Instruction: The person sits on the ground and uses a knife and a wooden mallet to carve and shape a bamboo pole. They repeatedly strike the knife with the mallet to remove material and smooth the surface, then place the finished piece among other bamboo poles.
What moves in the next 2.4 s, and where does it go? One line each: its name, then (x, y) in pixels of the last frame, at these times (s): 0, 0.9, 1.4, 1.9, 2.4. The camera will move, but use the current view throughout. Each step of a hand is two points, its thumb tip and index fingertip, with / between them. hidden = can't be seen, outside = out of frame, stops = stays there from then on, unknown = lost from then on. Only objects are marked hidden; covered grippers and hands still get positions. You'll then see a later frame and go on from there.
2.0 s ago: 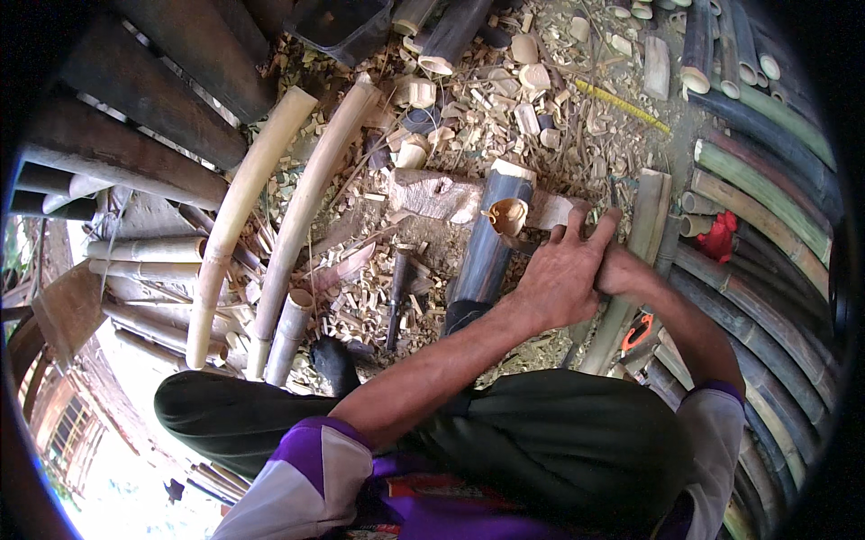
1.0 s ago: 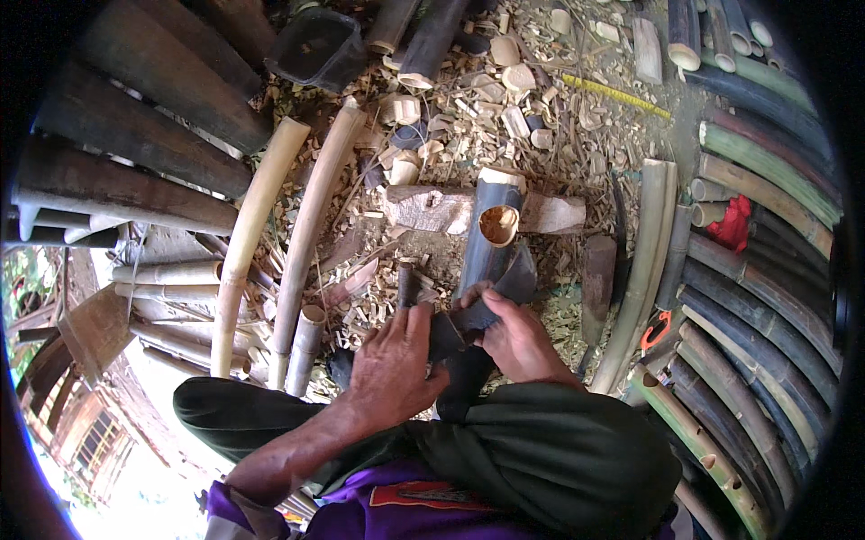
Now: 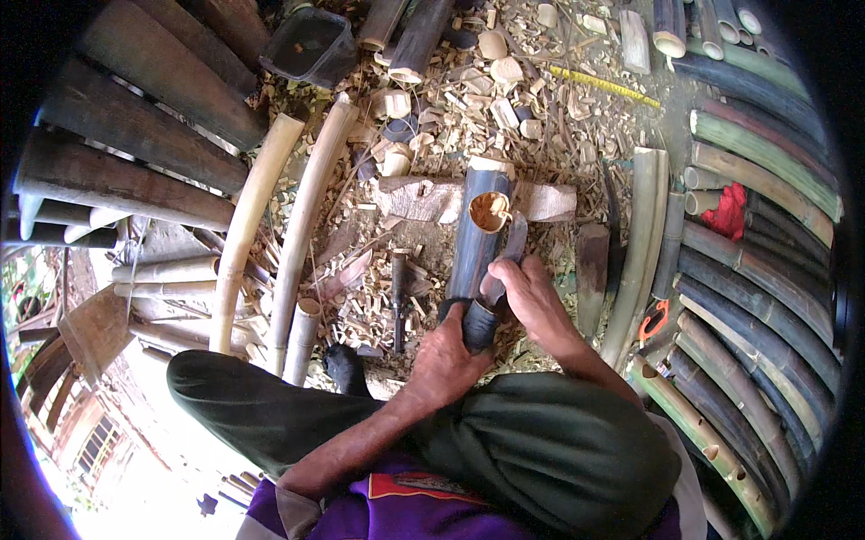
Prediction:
curved knife with wooden handle: (489, 297) (501, 274) (514, 215) (516, 232) (544, 294)
left hand: (489, 350)/(465, 313) (481, 384)/(490, 353) (566, 258)/(628, 223) (585, 240)/(593, 152) (536, 305)/(590, 239)
right hand: (488, 269)/(483, 283) (490, 297)/(476, 283) (556, 227)/(566, 197) (568, 224)/(551, 193) (516, 276)/(509, 242)

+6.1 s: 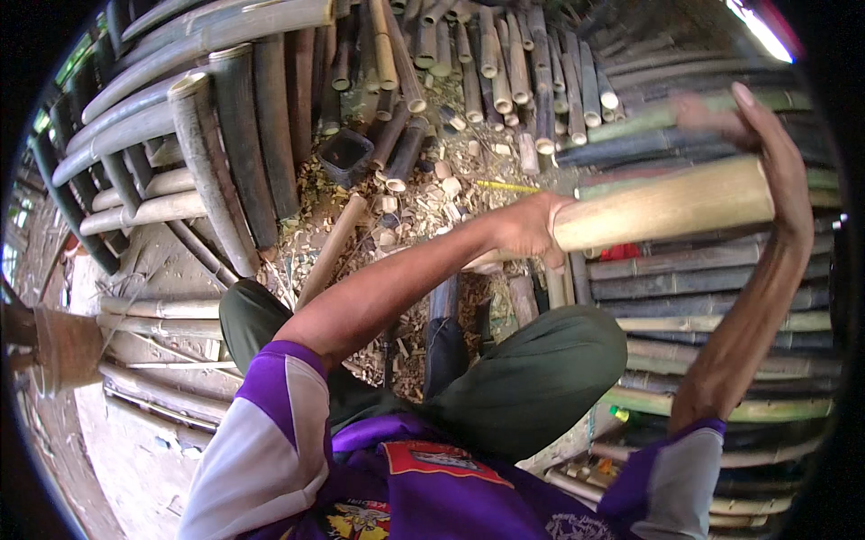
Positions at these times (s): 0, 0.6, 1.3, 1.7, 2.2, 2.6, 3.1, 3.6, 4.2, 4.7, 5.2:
curved knife with wooden handle: hidden hidden (466, 331) (466, 331) (466, 331) (484, 333) (511, 330) (426, 335) (407, 327) (488, 301) (485, 266)
pale bamboo pole: (595, 223) (536, 236) (529, 226) (542, 256) (506, 228) (297, 295) (284, 293) (313, 265) stops
left hand: (562, 270)/(586, 233) (529, 260)/(526, 236) (531, 255)/(530, 233) (542, 271)/(543, 240) (508, 248)/(515, 211) (272, 339)/(263, 312) (262, 359)/(246, 328) (405, 333)/(405, 313) (395, 305)/(391, 294) (500, 335)/(479, 319) (456, 233)/(412, 227)
right hand: (781, 102)/(729, 77) (527, 246)/(541, 213) (538, 251)/(547, 217) (553, 266)/(562, 232) (589, 249)/(578, 233) (483, 361)/(495, 336) (504, 330)/(502, 328) (459, 286)/(442, 293) (447, 279)/(433, 283) (482, 292)/(480, 291) (490, 279)/(492, 264)

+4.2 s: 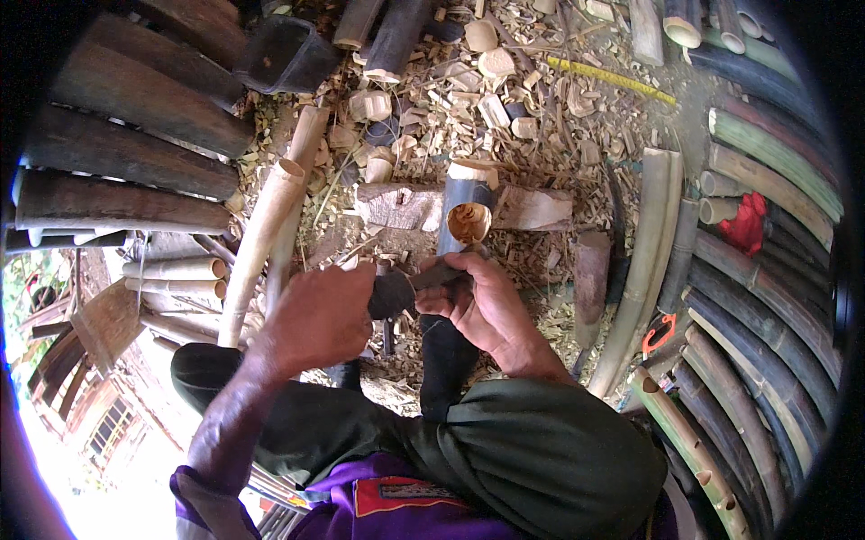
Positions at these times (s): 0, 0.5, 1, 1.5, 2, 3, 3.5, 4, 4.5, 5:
curved knife with wooden handle: (412, 283) (525, 287) (532, 232) (523, 221) (508, 205) (526, 289) (522, 291) (506, 291) (507, 310) (521, 290)
left hand: (356, 315)/(355, 291) (522, 357)/(504, 312) (479, 175)/(415, 141) (463, 175)/(421, 146) (447, 181)/(420, 163) (482, 264)/(467, 243) (489, 243)/(463, 241) (475, 236)/(470, 237) (486, 250)/(467, 238) (506, 235)/(456, 232)
right hand: (457, 253)/(431, 262) (503, 306)/(505, 291) (542, 239)/(549, 221) (557, 226)/(544, 204) (546, 189)/(531, 179) (519, 285)/(502, 279) (520, 280)/(502, 270) (502, 276)/(490, 265) (509, 299)/(498, 289) (521, 283)/(517, 272)

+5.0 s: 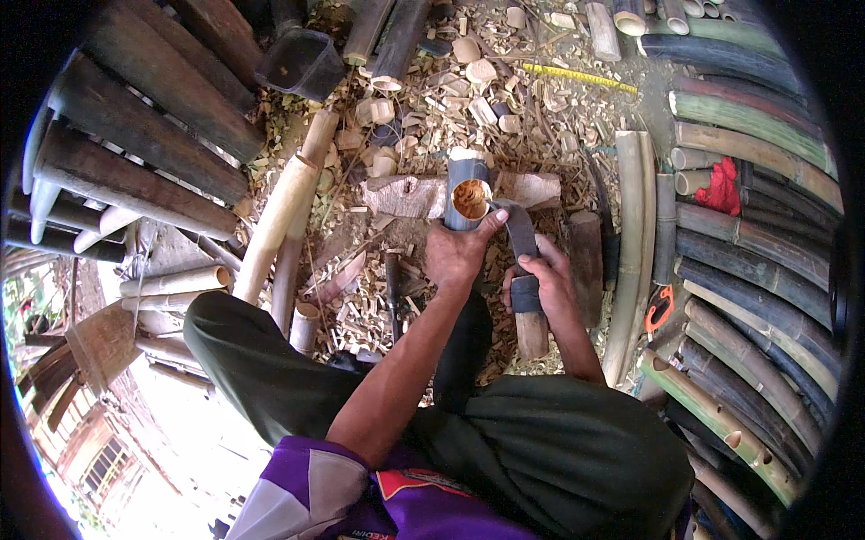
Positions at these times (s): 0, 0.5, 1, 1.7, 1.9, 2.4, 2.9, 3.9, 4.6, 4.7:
curved knife with wooden handle: (524, 263) (559, 192) (536, 172) (526, 296) (524, 306) stops
metal chisel: (393, 294) (393, 294) (393, 294) (391, 300) (374, 283) (326, 237) (382, 212) (391, 240) hidden hidden
wooden mallet: (585, 265) (585, 265) (585, 265) (585, 265) (585, 265) (586, 251) (599, 258) (530, 159) (410, 228) (401, 219)
left hand: (503, 218)/(454, 228) (447, 177)/(420, 180) (495, 179)/(432, 169) (399, 271)/(376, 264) (380, 244)/(361, 236) (287, 152)/(325, 151) (425, 164)/(426, 154) (420, 169)/(444, 192) (436, 189)/(427, 160) (460, 185)/(448, 155)
right hand: (523, 255)/(517, 248) (583, 211)/(556, 174) (541, 179)/(540, 158) (526, 305)/(538, 279) (517, 227)/(533, 225) (580, 263)/(608, 256) (587, 290)/(591, 278) (558, 293)/(574, 172) (517, 280)/(462, 170) (521, 276)/(456, 171)

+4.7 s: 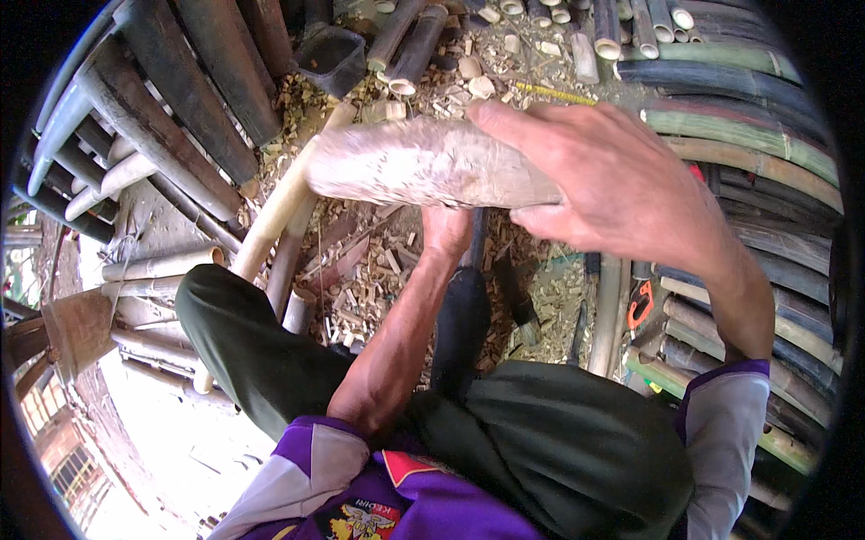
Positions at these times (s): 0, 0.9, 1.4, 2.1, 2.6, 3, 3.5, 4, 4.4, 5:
dark bamboo pole with holes: (476, 243) (476, 243) (476, 243) (476, 243) (476, 243) (476, 243) (476, 243) (476, 243) (476, 243) (420, 309)
pale bamboo pole: (270, 223) (270, 223) (270, 223) (270, 223) (270, 223) (270, 223) (270, 223) (255, 253) (244, 277) (231, 276)
metal chisel: hidden hidden hidden (528, 180) (552, 238) stops
wooden mallet: (446, 162) (430, 142) (438, 98) (573, 226) (570, 237) stops
left hand: (473, 169)/(460, 148) (427, 129)/(428, 121) (492, 142)/(475, 120) (528, 146)/(521, 140) (498, 176)/(502, 165) (329, 149)/(328, 150) (418, 218)/(410, 208) (544, 138)/(530, 118) (286, 467)/(277, 450) (414, 470)/(395, 468)
right hand: (542, 212)/(497, 122) (506, 178)/(476, 107) (520, 175)/(517, 108) (570, 266)/(591, 251) (581, 384)/(618, 359) (577, 371)/(614, 352) (576, 369)/(612, 352) (584, 361)/(620, 349) (577, 342)/(616, 329) (529, 223)/(541, 178)

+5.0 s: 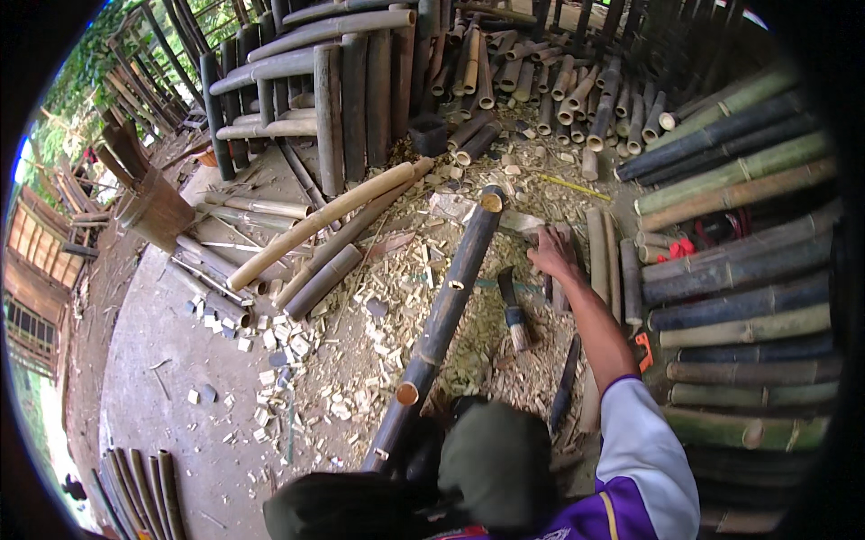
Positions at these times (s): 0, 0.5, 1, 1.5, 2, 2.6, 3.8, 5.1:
dark bamboo pole with holes: (437, 331) (420, 312) (420, 312) (413, 298) (420, 300) (427, 324) (425, 349) (422, 348)
wooden support block: (511, 220) (470, 252) (431, 324) stops
curved knife with dark wrapped handle: (587, 285) (587, 285) (587, 285) (587, 285) (591, 280) (590, 277) (469, 284) (427, 307)
left hand: (363, 474)/(345, 463) (360, 456)/(337, 434) (373, 428)/(350, 409) (378, 412)/(349, 393) (380, 408)/(350, 394) (402, 378)/(368, 350) (400, 361)/(390, 350) (399, 362)/(389, 347)
right hand: (534, 253)/(546, 224) (488, 298)/(502, 273) (554, 395)/(576, 386) (567, 369)/(564, 376) (588, 299)/(593, 295) (593, 284)/(586, 283) (466, 297)/(483, 289) (459, 311)/(472, 299)

